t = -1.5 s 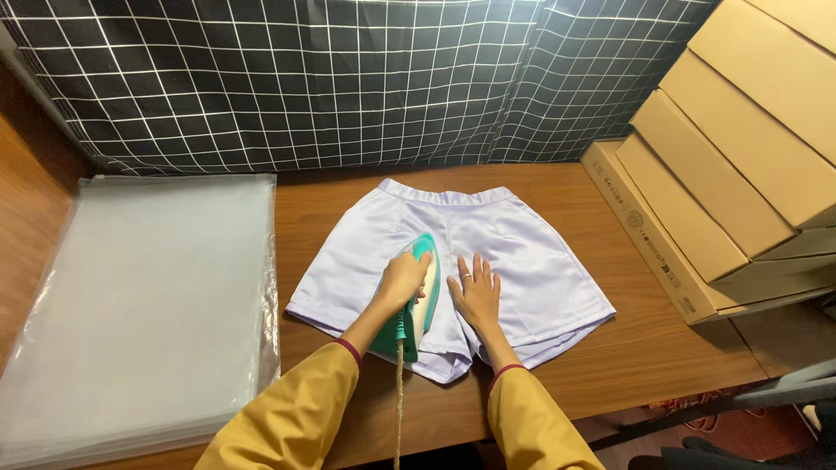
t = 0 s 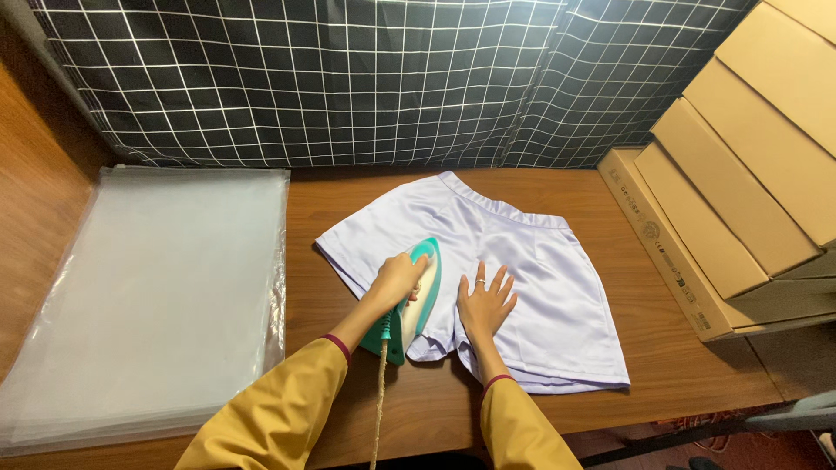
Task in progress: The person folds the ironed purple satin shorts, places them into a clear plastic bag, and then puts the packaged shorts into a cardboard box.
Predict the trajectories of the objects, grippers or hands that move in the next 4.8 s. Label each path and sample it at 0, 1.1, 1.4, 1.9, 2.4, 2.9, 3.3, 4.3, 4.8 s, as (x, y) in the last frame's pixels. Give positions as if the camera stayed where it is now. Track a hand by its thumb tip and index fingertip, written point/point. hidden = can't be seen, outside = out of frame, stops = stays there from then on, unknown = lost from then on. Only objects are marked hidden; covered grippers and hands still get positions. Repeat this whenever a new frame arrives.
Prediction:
teal and white iron: (406, 303) (396, 274) (421, 277) (422, 289) (458, 297) (493, 314) (469, 302) (548, 317) (508, 334)
purple satin shorts: (473, 272) (415, 264) stops
left hand: (428, 261)/(419, 285) (415, 234)/(405, 246) (434, 233)/(441, 249) (403, 258)/(404, 244) (404, 260)/(404, 246) (405, 262)/(404, 246) (417, 268)/(412, 252) (437, 281)/(429, 266) (439, 282)/(430, 266)
right hand: (465, 279)/(482, 267) (442, 254)/(442, 244) (437, 241)/(437, 245) (434, 245)/(439, 255) (475, 256)/(475, 265) (505, 268)/(507, 276) (473, 262)/(475, 269) (565, 278)/(564, 286) (510, 299)/(509, 302)

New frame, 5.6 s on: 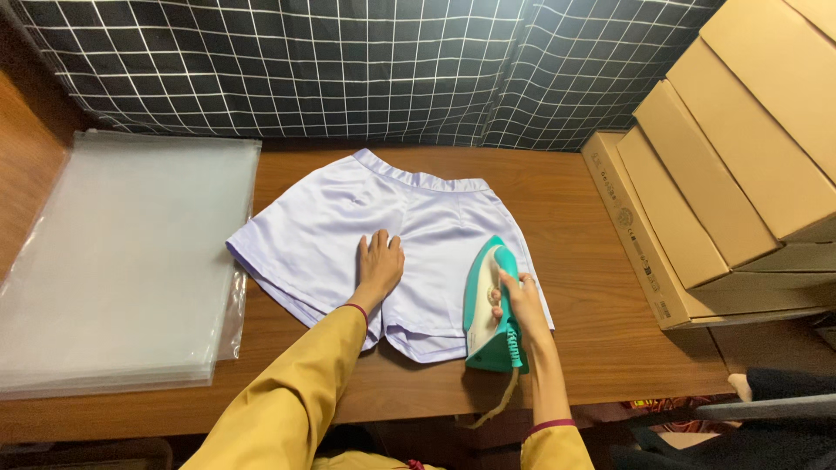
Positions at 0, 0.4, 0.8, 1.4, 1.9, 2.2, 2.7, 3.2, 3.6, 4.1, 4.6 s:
teal and white iron: (494, 308) (430, 266) (427, 244) (453, 264) (457, 256) (440, 239) (444, 236) (444, 213) (440, 226) (429, 210) (429, 214)
left hand: (401, 249)/(396, 246) (401, 230)/(402, 213) (400, 224)/(400, 207) (400, 222)/(399, 206) (407, 206)/(408, 193) (410, 209)/(413, 195) (410, 211)/(413, 196) (410, 210)/(412, 196) (399, 208)/(402, 190) (398, 206)/(397, 187) (397, 205)/(397, 185)
right hand: (499, 270)/(504, 275) (434, 231)/(437, 236) (429, 210)/(433, 219) (458, 230)/(459, 239) (465, 229)/(467, 235) (443, 205)/(444, 215) (450, 201)/(452, 212) (445, 175)/(450, 185) (450, 189)/(452, 199) (423, 164)/(432, 175) (427, 172)/(438, 181)

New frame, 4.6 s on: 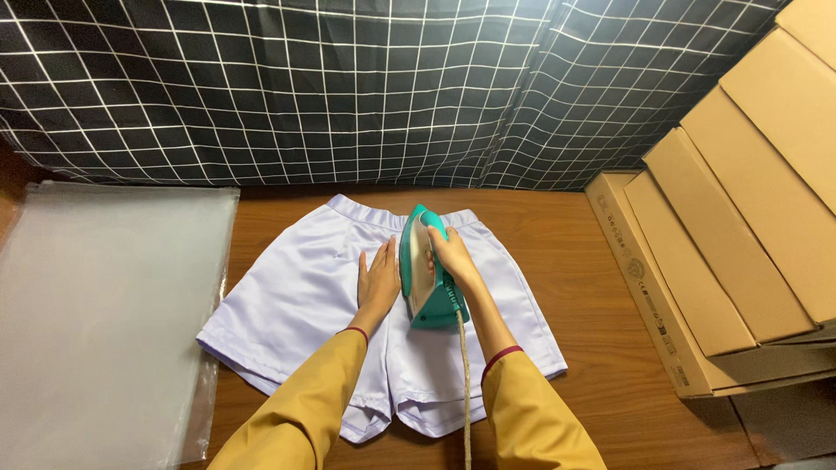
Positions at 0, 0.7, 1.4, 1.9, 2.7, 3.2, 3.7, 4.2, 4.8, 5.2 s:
teal and white iron: (430, 269) (482, 287) (485, 270) (555, 258) (579, 241) stops
purple satin shorts: (389, 305) (389, 305) (389, 305) (389, 305) (389, 305) (389, 305) (370, 310) (377, 314) (378, 349) (345, 327)
left hand: (395, 261)/(393, 238) (432, 255)/(436, 237) (431, 253)/(435, 236) (425, 268)/(433, 251) (423, 265)/(436, 249) (496, 277)/(473, 256) (472, 273)/(463, 258) (475, 247)/(455, 250) (446, 268)/(449, 267) (362, 219)/(367, 217)
right hand: (427, 228)/(439, 233) (475, 248)/(488, 254) (488, 235)/(491, 243) (546, 274)/(563, 271) (562, 273)/(583, 275) (532, 288)/(567, 283) (506, 296)/(515, 290) (471, 255)/(464, 251) (451, 301)/(451, 266) (434, 311)/(439, 258)

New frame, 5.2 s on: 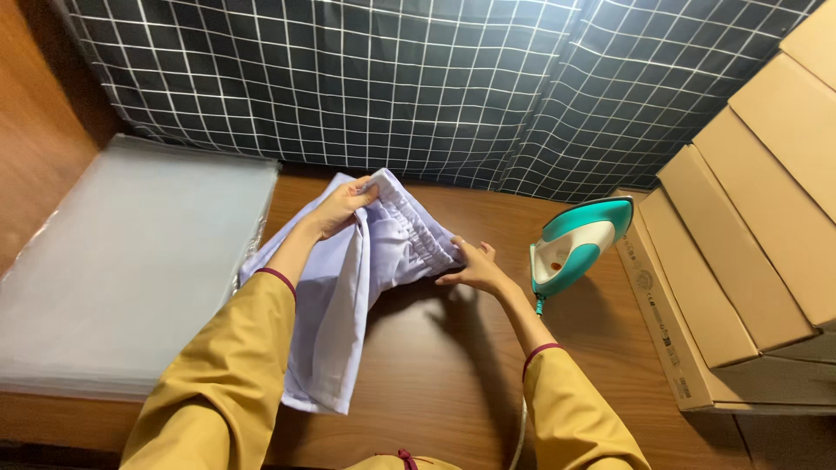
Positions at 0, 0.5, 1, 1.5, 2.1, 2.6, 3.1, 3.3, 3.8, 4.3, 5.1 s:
purple satin shorts: (355, 268) (344, 262) (359, 286) (391, 259) (391, 274) (395, 252) (389, 251) (393, 258) (393, 265) (391, 271) (388, 258)
left hand: (382, 188)/(387, 189) (317, 184)/(322, 180) (331, 215)/(342, 213) (340, 171)/(343, 161) (358, 247)/(355, 233) (353, 244)/(350, 243) (342, 260)/(338, 268) (329, 246)/(322, 246) (331, 294)/(346, 282) (328, 234)/(332, 241) (357, 279)/(362, 249)
right hand: (437, 287)/(448, 243) (454, 262)/(462, 247) (476, 257)/(476, 262) (488, 206)/(493, 191) (436, 270)/(442, 252) (449, 268)/(447, 260) (465, 276)/(463, 284) (465, 274)/(472, 279) (419, 353)/(430, 294) (454, 287)/(453, 284) (452, 271)/(445, 274)

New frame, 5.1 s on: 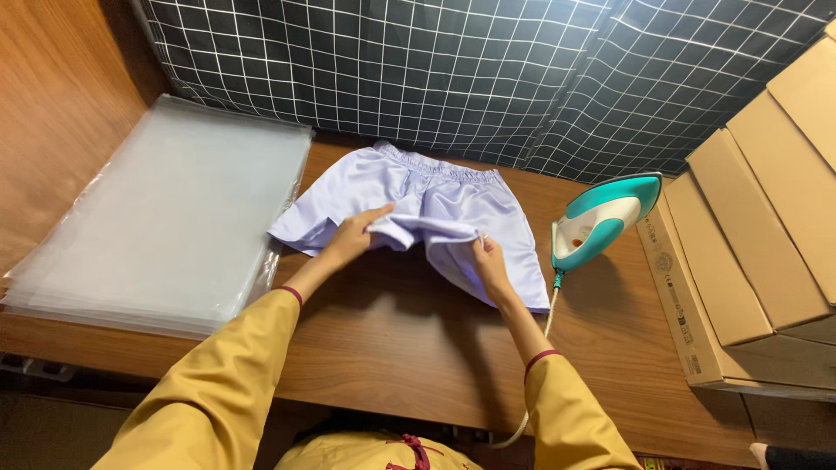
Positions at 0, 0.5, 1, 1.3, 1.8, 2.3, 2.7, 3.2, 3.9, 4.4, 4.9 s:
left hand: (389, 235)/(394, 208) (393, 246)/(389, 245) (419, 263)/(403, 243) (420, 259)/(418, 236) (416, 225)/(415, 204) (369, 207)/(359, 193) (376, 212)/(367, 196) (413, 211)/(411, 193) (427, 206)/(428, 192) (421, 193)/(412, 175) (353, 183)/(341, 167)
right hand: (477, 238)/(470, 240) (454, 263)/(458, 253) (433, 271)/(435, 256) (416, 263)/(419, 241) (442, 234)/(449, 213) (476, 236)/(494, 227) (470, 235)/(481, 226) (419, 210)/(424, 195) (428, 225)/(447, 213) (430, 202)/(448, 191) (462, 219)/(480, 209)

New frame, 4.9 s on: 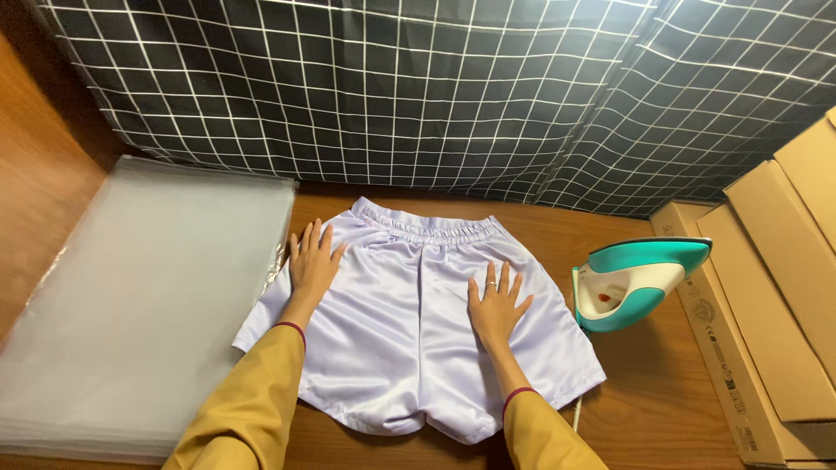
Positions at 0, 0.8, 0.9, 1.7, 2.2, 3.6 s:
left hand: (345, 244)/(330, 226) (284, 265)/(279, 276) (278, 286)/(272, 292) (383, 279)/(381, 260) (400, 255)/(393, 238) (449, 284)/(443, 262)
right hand: (472, 282)/(491, 266) (404, 281)/(413, 259) (407, 281)/(416, 259) (436, 281)/(438, 263) (435, 282)/(445, 256) (480, 262)/(493, 243)

